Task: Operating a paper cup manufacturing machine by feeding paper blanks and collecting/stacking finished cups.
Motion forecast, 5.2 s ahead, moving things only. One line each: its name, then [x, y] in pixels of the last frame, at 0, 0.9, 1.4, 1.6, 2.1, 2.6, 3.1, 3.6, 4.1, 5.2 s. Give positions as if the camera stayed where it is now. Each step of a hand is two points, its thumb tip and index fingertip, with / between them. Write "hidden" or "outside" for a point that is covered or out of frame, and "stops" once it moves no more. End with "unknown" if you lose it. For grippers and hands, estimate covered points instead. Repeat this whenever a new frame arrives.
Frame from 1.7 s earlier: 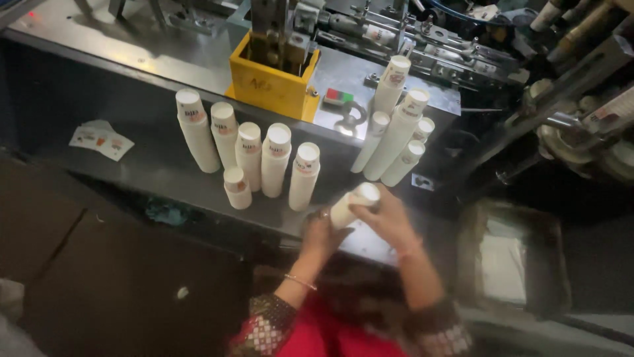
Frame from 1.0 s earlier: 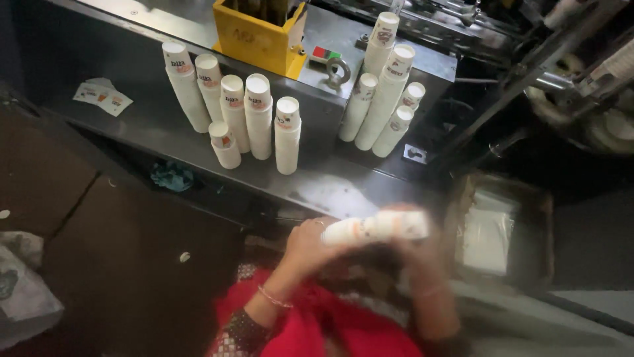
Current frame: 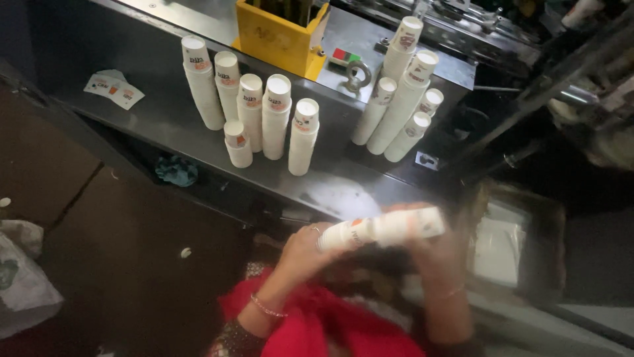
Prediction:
short stack of printed paper cups: [376, 229] [345, 208] [308, 227] [316, 228] [368, 236] [381, 244] [377, 248] [378, 246] [390, 243] [397, 244]
left hand: [348, 251]/[338, 233] [325, 237]/[325, 223] [304, 234]/[313, 223] [313, 239]/[317, 221] [357, 253]/[350, 228] [363, 264]/[358, 231] [366, 266]/[356, 233] [358, 265]/[357, 232] [360, 266]/[355, 232] [365, 260]/[360, 225]
right hand: [407, 233]/[403, 210] [368, 202]/[360, 185] [326, 176]/[337, 164] [343, 199]/[347, 185] [378, 244]/[378, 222] [390, 254]/[389, 228] [385, 258]/[388, 231] [384, 254]/[387, 230] [378, 243]/[384, 220] [364, 222]/[373, 198]

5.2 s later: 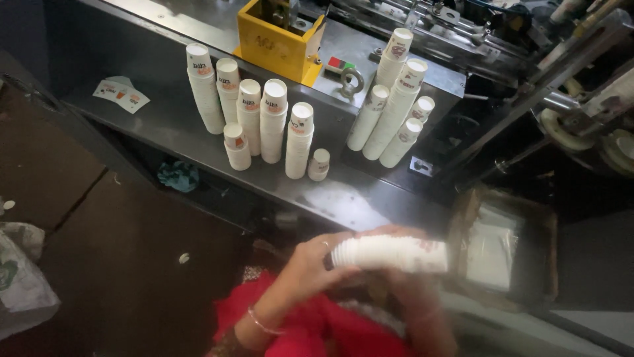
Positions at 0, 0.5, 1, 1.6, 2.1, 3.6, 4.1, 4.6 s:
short stack of printed paper cups: [388, 254] [390, 242] [348, 208] [351, 202] stops
medium stack of printed paper cups: [400, 144] [400, 144] [400, 144] [398, 169] [376, 237] [328, 244] [385, 228] [373, 215]
left hand: [356, 269]/[352, 235] [355, 261]/[351, 227] [348, 227]/[345, 204] [346, 222]/[343, 201] [376, 251]/[374, 236] [331, 256]/[329, 236] [375, 246]/[374, 218] [346, 217]/[341, 194]
right hand: [358, 232]/[367, 208] [348, 228]/[358, 203] [382, 196]/[384, 180] [381, 182]/[399, 164] [360, 265]/[374, 237] [346, 206]/[346, 181] [371, 255]/[370, 223] [359, 234]/[363, 220]

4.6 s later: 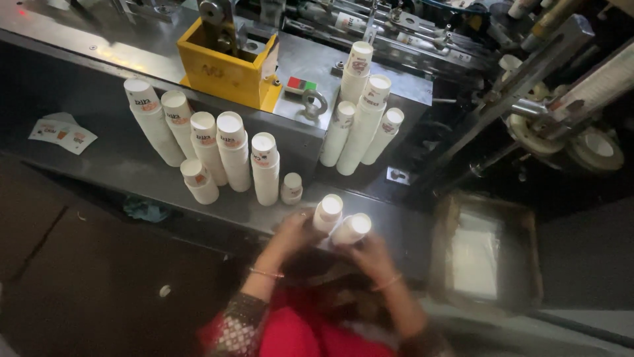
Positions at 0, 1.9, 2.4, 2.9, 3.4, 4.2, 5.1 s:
long stack of orange-printed paper cups: hidden outside [306, 190] [287, 174] [270, 171] [275, 199] [277, 200]
tall stack of maroon-printed paper cups: [364, 125] [364, 125] [364, 125] [364, 125] [364, 125] [364, 125] [396, 185]
left hand: [324, 232]/[317, 208] [253, 270]/[263, 220] [183, 259]/[163, 147] [269, 221]/[254, 199] [251, 211]/[243, 203] [282, 221]/[265, 201] [271, 236]/[267, 226]
right hand: [339, 248]/[342, 232] outside [369, 235]/[363, 212] [274, 195]/[276, 166] [253, 195]/[254, 167] [369, 188]/[370, 178] [369, 217]/[370, 202]

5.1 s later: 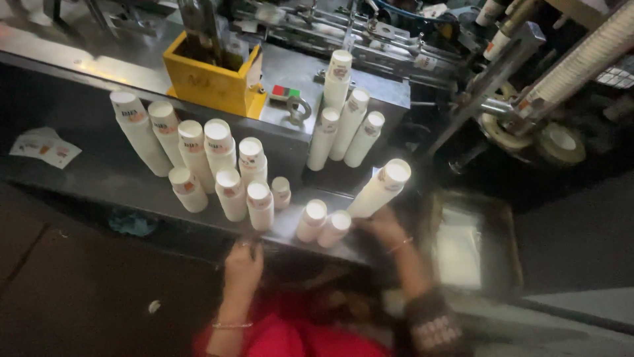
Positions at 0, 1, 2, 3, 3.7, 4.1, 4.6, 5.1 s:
tall stack of maroon-printed paper cups: [378, 190] [438, 244] [455, 243] [414, 249] [432, 202] [407, 200] [407, 198] [411, 180]
left hand: [260, 246]/[255, 235] [366, 291]/[367, 264] [369, 292]/[359, 262] [343, 277]/[356, 277] [326, 250]/[332, 248] [337, 244]/[338, 249] [343, 243]/[344, 247] [348, 229]/[351, 244]
right hand: [354, 222]/[355, 208] [390, 272]/[389, 236] [386, 272]/[385, 251] [363, 297]/[362, 274] [356, 235]/[364, 203] [349, 238]/[347, 214] [347, 238]/[344, 217] [355, 221]/[360, 194]

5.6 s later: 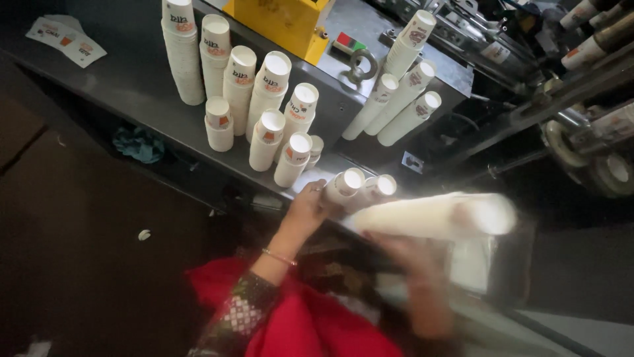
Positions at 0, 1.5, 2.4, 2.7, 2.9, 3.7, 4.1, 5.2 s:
tall stack of maroon-printed paper cups: [434, 217] [389, 204] [434, 216] [457, 215] [462, 216] [414, 214] [379, 230] [366, 208]
short stack of maroon-printed paper cups: hidden hidden [361, 208] [365, 210] [365, 210] [363, 208] [387, 182] [387, 182]
left hand: [333, 206]/[327, 185] [357, 222]/[357, 224] [355, 220]/[351, 234] [353, 218]/[350, 228] [352, 220]/[347, 232] [368, 222]/[360, 229] [348, 238]/[341, 237] [335, 215]/[334, 192]
right hand: [368, 230]/[376, 210] [371, 223]/[377, 200] [395, 217]/[405, 190] [391, 220]/[402, 192] [391, 220]/[401, 193] [397, 215]/[403, 192] [367, 242]/[375, 220] [388, 137]/[404, 128]

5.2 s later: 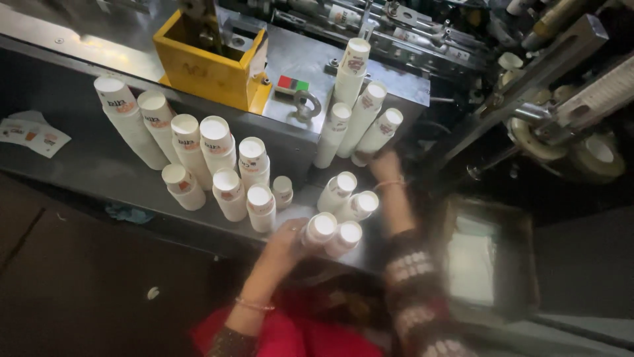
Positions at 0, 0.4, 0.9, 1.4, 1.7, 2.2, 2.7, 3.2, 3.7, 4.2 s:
medium stack of printed paper cups: [377, 137] [433, 173] [367, 238] [378, 234] [384, 238] [379, 250] [386, 232] [381, 237] [431, 253] [420, 232]
left hand: [317, 246]/[313, 223] [321, 239]/[312, 224] [309, 248]/[307, 246] [347, 248]/[342, 233] [355, 250]/[353, 255] [357, 250]/[354, 262] [363, 261]/[352, 241] [370, 259]/[361, 234] [372, 256]/[360, 234] [363, 260]/[351, 229]
right hand: [359, 153]/[373, 141] [390, 196]/[406, 171] [360, 249]/[365, 216] [370, 248]/[369, 226] [366, 248]/[361, 225] [363, 249]/[360, 222] [355, 250]/[366, 223] [364, 258]/[376, 218] [375, 248]/[380, 234] [387, 238]/[395, 226]

